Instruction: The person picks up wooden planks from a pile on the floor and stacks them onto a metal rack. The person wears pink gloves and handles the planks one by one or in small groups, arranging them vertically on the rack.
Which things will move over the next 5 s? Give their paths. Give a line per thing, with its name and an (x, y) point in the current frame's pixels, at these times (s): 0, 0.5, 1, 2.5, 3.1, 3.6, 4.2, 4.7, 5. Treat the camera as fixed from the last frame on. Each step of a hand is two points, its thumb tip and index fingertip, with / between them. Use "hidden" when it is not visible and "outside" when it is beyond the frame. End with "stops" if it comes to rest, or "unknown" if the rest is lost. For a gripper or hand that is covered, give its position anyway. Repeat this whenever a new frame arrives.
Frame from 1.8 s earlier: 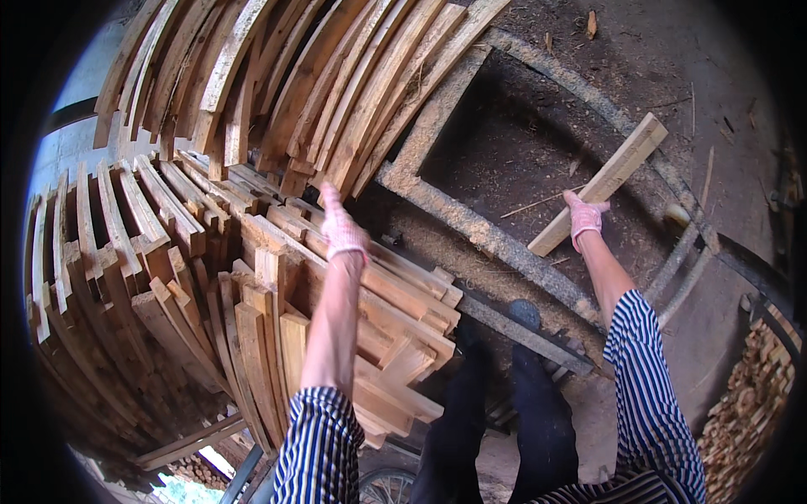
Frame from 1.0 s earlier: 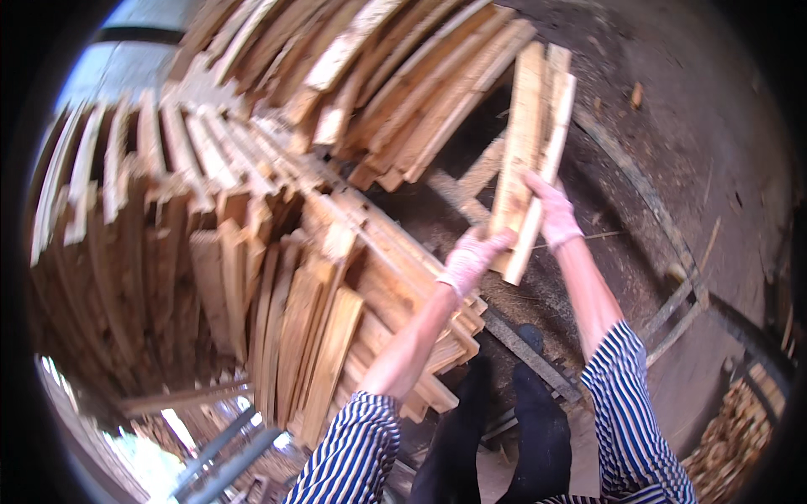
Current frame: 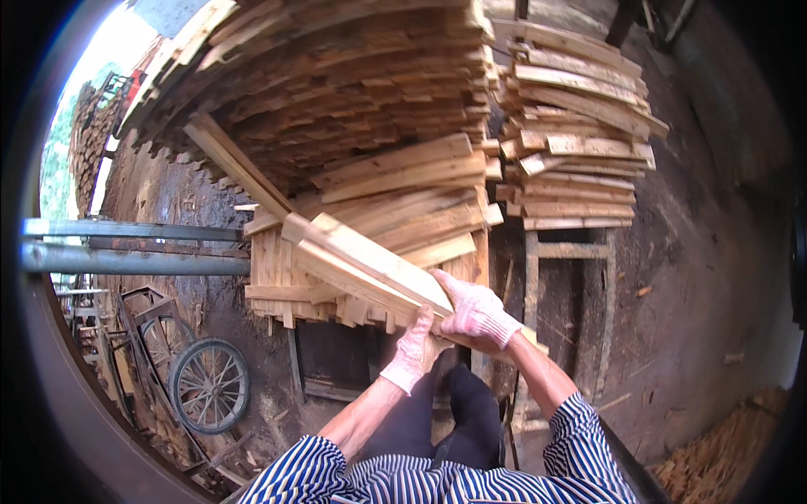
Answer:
small bundle of wooden planks: (391, 280) (378, 198) (380, 192) hidden hidden hidden hidden hidden hidden
pale narrow wooden plank: hidden hidden hidden outside outside outside (155, 20) (152, 30) (157, 16)
yellowish wooden plank: hidden hidden hidden hidden hidden outside outside (194, 28) (164, 55)
left hand: (419, 307)/(443, 299) (335, 268)/(330, 259) (173, 386)/(166, 362) (167, 74)/(175, 54) (177, 80)/(190, 52) (174, 38)/(196, 22) (180, 20)/(199, 19) (174, 25)/(186, 26) (176, 29)/(170, 32)
right hand: (436, 331)/(440, 277) (398, 222)/(381, 192) (412, 232)/(393, 189) (168, 237)/(189, 227) outside outside (237, 1)/outside outside outside

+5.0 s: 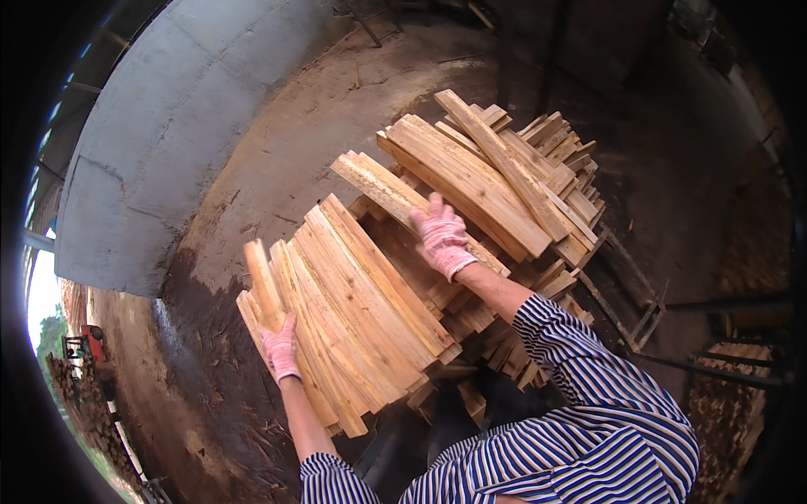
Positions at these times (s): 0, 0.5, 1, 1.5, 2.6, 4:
pale narrow wooden plank: (277, 315) (327, 289) stops
yellowish wooden plank: (315, 346) (315, 329) (315, 329) hidden hidden hidden
rough-edged wooden planks: (410, 214) (374, 240) (370, 313) (374, 301) (392, 292) (393, 309)
reddish wooden plank: (429, 212) (418, 214) (404, 213) (456, 243) stops
long tan wooden plank: (473, 183) (473, 183) (473, 183) (474, 180) (511, 179) (404, 308)
wide wooden plank: hidden hidden (454, 198) (454, 198) (454, 198) (484, 182)
slim wooden plank: (504, 164) (504, 164) (504, 164) (504, 164) (536, 165) (527, 177)
left hand: (300, 315)/(266, 318) (368, 247)/(392, 235) (340, 286)/(365, 277) (346, 279)/(368, 274) (351, 277)/(372, 273) (351, 287)/(394, 265)
right hand: (421, 249)/(416, 219) (415, 285)/(410, 249) (421, 261)/(424, 226) (457, 200)/(456, 180) (482, 167)/(492, 153) (464, 205)/(464, 179)

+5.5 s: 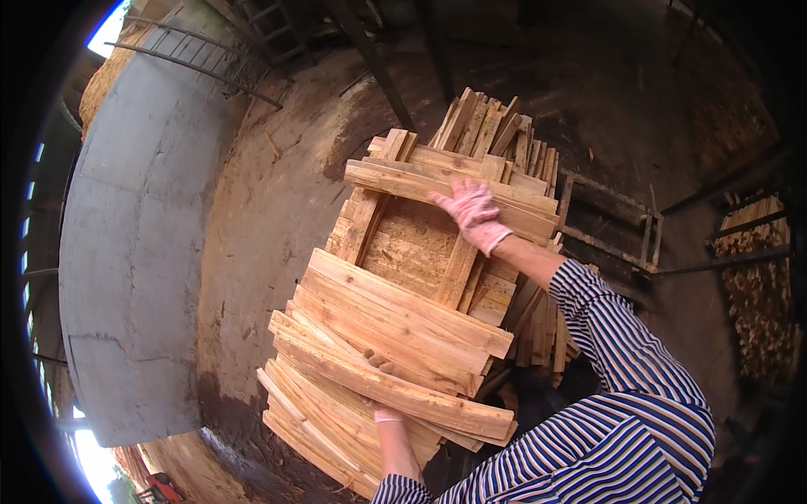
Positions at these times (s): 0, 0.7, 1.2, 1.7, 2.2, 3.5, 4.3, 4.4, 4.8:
rough-edged wooden planks: (385, 388) (373, 405) (375, 402) (394, 376) (389, 381) (395, 358) stops
long tan wooden plank: (391, 384) (384, 401) (380, 383) (387, 345) (399, 335) (389, 313) hidden hidden hidden
slim wooden plank: (454, 189) (390, 299) stops
dark-edged wooden plank: (448, 204) (425, 207) (400, 283) (390, 274) (396, 254) stops
left hand: (340, 392)/(359, 366) (344, 399)/(359, 377) (335, 391)/(345, 373) (351, 347)/(358, 333) (337, 355)/(356, 340) (373, 335)/(337, 341) (301, 462)/(314, 458) (303, 463)/(315, 459) (295, 466)/(313, 455)
right hand: (406, 220)/(424, 194) (408, 213)/(392, 194) (365, 360)/(358, 314) (389, 279)/(377, 267) (376, 344)/(373, 322) (395, 349)/(379, 311) (422, 235)/(426, 210) (426, 234)/(428, 211) (442, 206)/(445, 182)

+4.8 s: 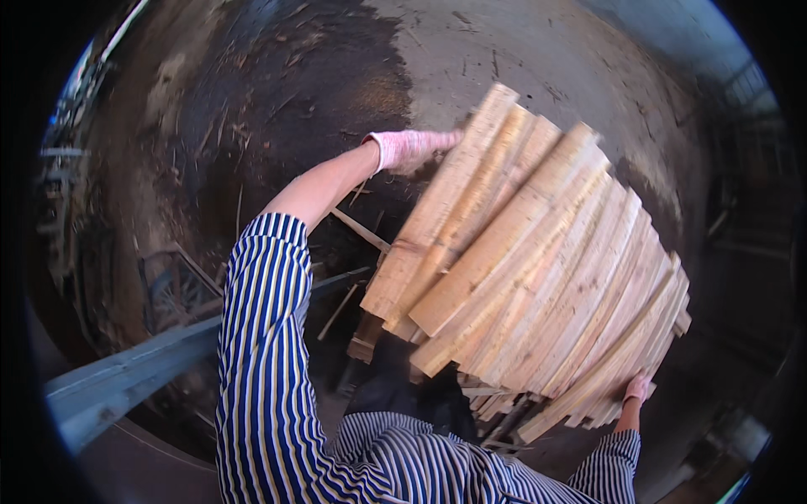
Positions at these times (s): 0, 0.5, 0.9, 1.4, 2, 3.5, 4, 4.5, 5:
pale narrow wooden plank: (504, 227) (504, 227) (504, 227) (504, 227) (504, 227) (519, 222) (511, 223) (528, 247) (565, 304)
yellowish wooden plank: (517, 258) (517, 258) (517, 258) (517, 258) (517, 258) (517, 258) (517, 258) (523, 250) (551, 290)
rough-edged wooden planks: (612, 353) (612, 353) (612, 353) (612, 353) (612, 353) (540, 419) (545, 395) (579, 409) (552, 294)
left hand: (458, 137)/(444, 153) (427, 138)/(450, 130) (396, 203)/(415, 197) (398, 260)/(408, 249) (479, 167)/(475, 169) (533, 214)/(508, 151) (528, 212)/(505, 155) (533, 227)/(516, 179) (556, 249)/(555, 237)
right hand: (640, 366)/(648, 368) (650, 364)/(646, 373) (648, 366)/(641, 376) (652, 362)/(645, 370) (639, 376)/(631, 385) (553, 420)/(557, 424) (558, 401)/(561, 411) (598, 403)/(611, 397) (563, 291)/(578, 246)

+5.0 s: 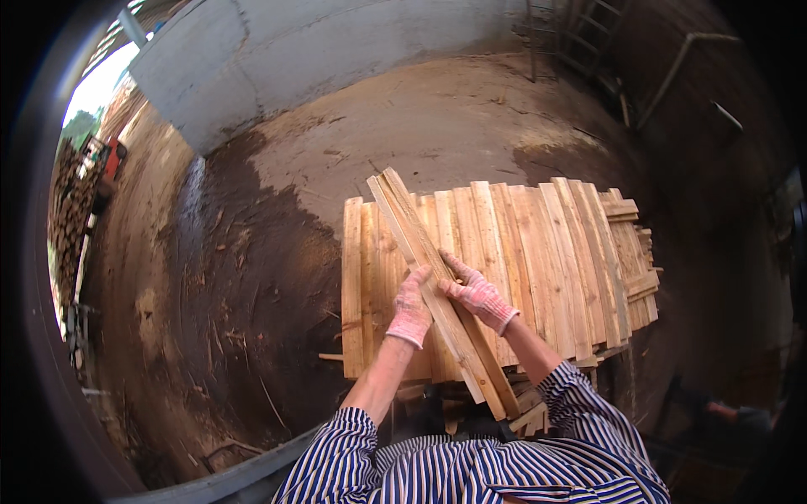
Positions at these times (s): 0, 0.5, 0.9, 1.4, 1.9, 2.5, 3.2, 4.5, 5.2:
pale narrow wooden plank: (426, 290) (423, 334) (425, 326) (448, 307) (436, 319) (398, 329) (321, 393) (390, 264) (390, 264)
yellowish wooden plank: (439, 290) (444, 206) (449, 201) stops
rough-edged wooden planks: (454, 292) (446, 195) stops
pair of long wooden planks: hidden hidden hidden (492, 384) (482, 397) (630, 366) (458, 335) (524, 336) (524, 336)
left hand: (426, 266)/(431, 259) (415, 335)/(421, 323) (380, 305)/(392, 303) (410, 287)/(413, 294) (397, 281)/(400, 298) (359, 272)/(377, 282) (324, 371)/(323, 368) (508, 427)/(514, 406) (530, 368)/(519, 358)
right hand: (438, 284)/(442, 251) (433, 205)/(412, 199) (443, 273)/(440, 239) (518, 399)/(513, 400) (495, 390)/(481, 386) (588, 451)/(622, 419) (530, 326)/(501, 307) (509, 406)/(514, 402) (536, 371)/(529, 386)

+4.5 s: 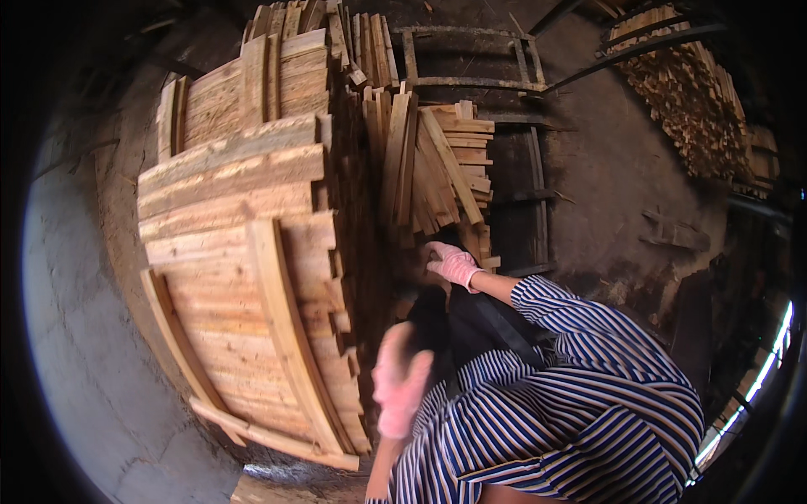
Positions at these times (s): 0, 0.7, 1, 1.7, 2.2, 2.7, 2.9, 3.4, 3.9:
thick bundle of wooden planks: (396, 157) (394, 155) (396, 155) (429, 165) (419, 104) hidden (53, 240) (118, 262) (227, 204)
left hand: (426, 355)/(404, 327) (398, 188)/(385, 197) (394, 186)/(388, 190) (424, 195)/(428, 200) (422, 131)/(406, 135) unknown
right hand: (426, 266)/(427, 247) (401, 184)/(424, 185) (398, 185)/(422, 183) (430, 182)/(430, 194) (431, 155)/(436, 134) (86, 246)/(61, 138) (147, 308)/(90, 244) (93, 277)/(89, 224) (212, 227)/(176, 194)

